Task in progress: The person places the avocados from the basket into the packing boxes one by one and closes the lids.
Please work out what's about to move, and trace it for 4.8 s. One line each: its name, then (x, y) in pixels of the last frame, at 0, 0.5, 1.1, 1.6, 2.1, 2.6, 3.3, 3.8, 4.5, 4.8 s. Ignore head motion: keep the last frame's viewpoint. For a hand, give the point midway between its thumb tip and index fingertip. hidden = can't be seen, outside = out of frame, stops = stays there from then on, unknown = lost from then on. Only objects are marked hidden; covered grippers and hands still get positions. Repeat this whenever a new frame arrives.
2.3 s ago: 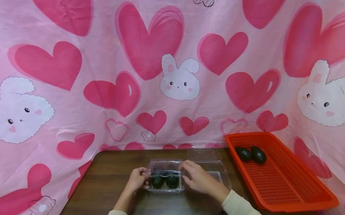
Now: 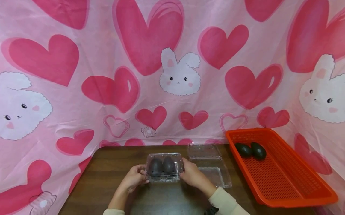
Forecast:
clear plastic clamshell box with two avocados: (163, 167) (163, 166) (163, 166) (160, 162) (155, 156) stops
left hand: (146, 175) (145, 175) (145, 175) (143, 169) (137, 162) (136, 161) (132, 151) (145, 150) (172, 158) (179, 163)
right hand: (180, 169) (180, 172) (179, 171) (176, 167) (169, 160) (169, 159) (183, 154) (207, 150) (241, 135) (250, 133)

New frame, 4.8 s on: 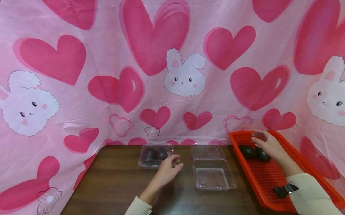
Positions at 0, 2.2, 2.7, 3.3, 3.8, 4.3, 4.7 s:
dark green avocado: (263, 155) (261, 152) (262, 152) (263, 151) (265, 148) (263, 144) (258, 143)
left hand: (182, 163) (196, 174) stops
right hand: (254, 135) (264, 150) unknown

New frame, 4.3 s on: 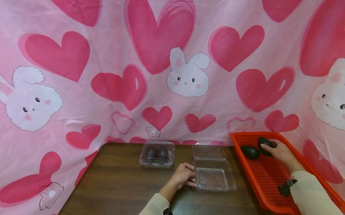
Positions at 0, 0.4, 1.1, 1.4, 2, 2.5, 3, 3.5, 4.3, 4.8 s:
dark green avocado: (265, 146) (260, 145) (249, 146) (242, 148) (230, 151) (219, 158) (211, 166) (206, 172) (203, 174) (203, 174)
right hand: (269, 144) (262, 143) (251, 143) (244, 146) (230, 151) (219, 157) (210, 166) (206, 170) stops

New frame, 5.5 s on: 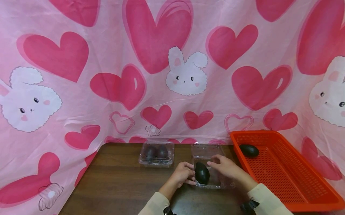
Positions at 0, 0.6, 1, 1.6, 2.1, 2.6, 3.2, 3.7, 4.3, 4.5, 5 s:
right hand: (210, 162) (220, 152) (229, 143) (243, 138) (250, 143) (252, 146) (252, 148) (250, 150) stops

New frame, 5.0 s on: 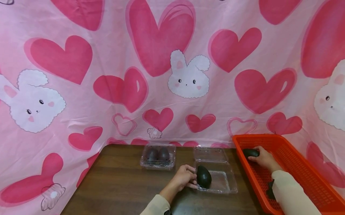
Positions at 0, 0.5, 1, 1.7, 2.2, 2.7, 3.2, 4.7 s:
dark green avocado: (251, 153) (252, 151) (253, 149) (252, 148) (248, 146) (243, 147) (235, 150) (218, 171)
right hand: (253, 155) (253, 152) (254, 148) (254, 147) (249, 145) (244, 146) (236, 150) (218, 171)

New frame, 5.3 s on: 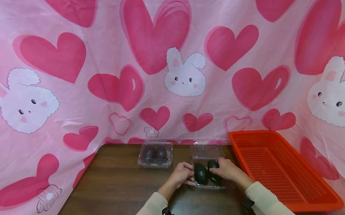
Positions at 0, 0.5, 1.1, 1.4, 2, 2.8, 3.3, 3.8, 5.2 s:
right hand: (214, 170) (213, 172) (213, 170) (214, 164) (216, 151) (219, 147) (220, 152) (222, 151) (222, 137)

